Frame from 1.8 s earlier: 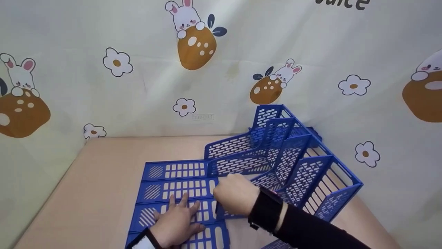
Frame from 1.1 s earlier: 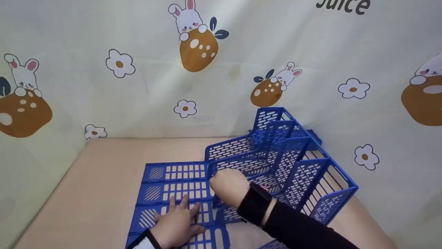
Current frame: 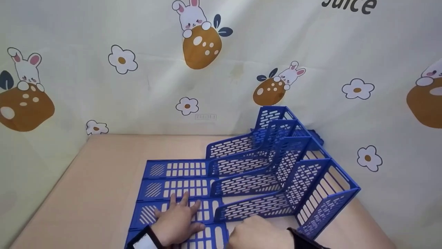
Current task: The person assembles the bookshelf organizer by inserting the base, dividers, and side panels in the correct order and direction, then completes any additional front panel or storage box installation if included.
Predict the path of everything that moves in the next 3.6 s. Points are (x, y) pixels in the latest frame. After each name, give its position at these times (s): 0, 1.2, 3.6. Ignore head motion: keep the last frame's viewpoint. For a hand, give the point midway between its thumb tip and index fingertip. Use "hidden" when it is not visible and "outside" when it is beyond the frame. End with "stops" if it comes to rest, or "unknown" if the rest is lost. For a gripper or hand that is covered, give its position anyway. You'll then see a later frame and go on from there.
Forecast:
blue file rack with dividers: (285, 176) (288, 175) (294, 169)
flat blue slotted panel: (181, 199) (186, 199) (210, 194)
left hand: (201, 217) (169, 212) (200, 206)
right hand: outside (223, 145) (242, 199)

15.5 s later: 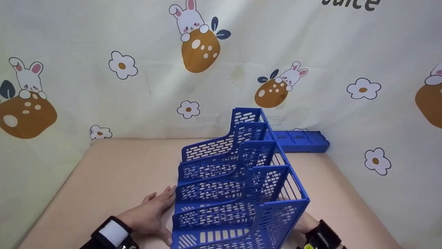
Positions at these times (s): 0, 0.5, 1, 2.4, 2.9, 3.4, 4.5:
blue file rack with dividers: hidden (242, 187) (244, 188) (219, 179) (217, 177) (214, 183) (212, 183)
flat blue slotted panel: (214, 206) (211, 208) (212, 210) (187, 159) (196, 134) (215, 139) (216, 140)
left hand: (175, 215) (172, 231) outside (181, 183) (157, 150) (159, 121) (149, 114)

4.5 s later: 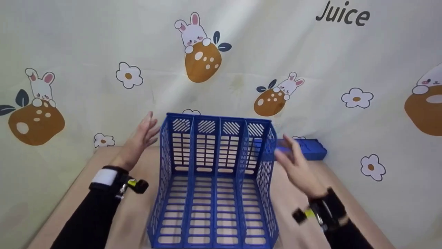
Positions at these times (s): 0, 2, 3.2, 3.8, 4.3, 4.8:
blue file rack with dividers: (214, 188) (205, 186) (200, 181) stops
flat blue slotted panel: (218, 147) (170, 165) (164, 162) stops
long blue storage tray: (294, 149) (289, 148) (291, 177) (289, 178) (289, 186) (273, 187)
left hand: (154, 121) (173, 187) (169, 176) (168, 186) stops
right hand: (272, 153) (268, 157) (296, 172) (292, 179) (296, 192) (272, 198)

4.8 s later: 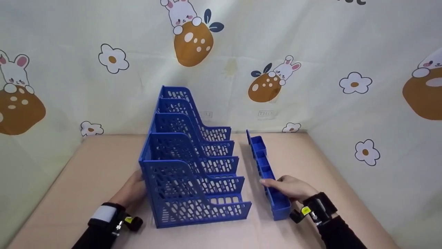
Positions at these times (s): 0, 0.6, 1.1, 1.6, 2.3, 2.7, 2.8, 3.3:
long blue storage tray: (267, 175) (254, 163) (252, 162) stops
right hand: (267, 186) (255, 169) (252, 168) stops

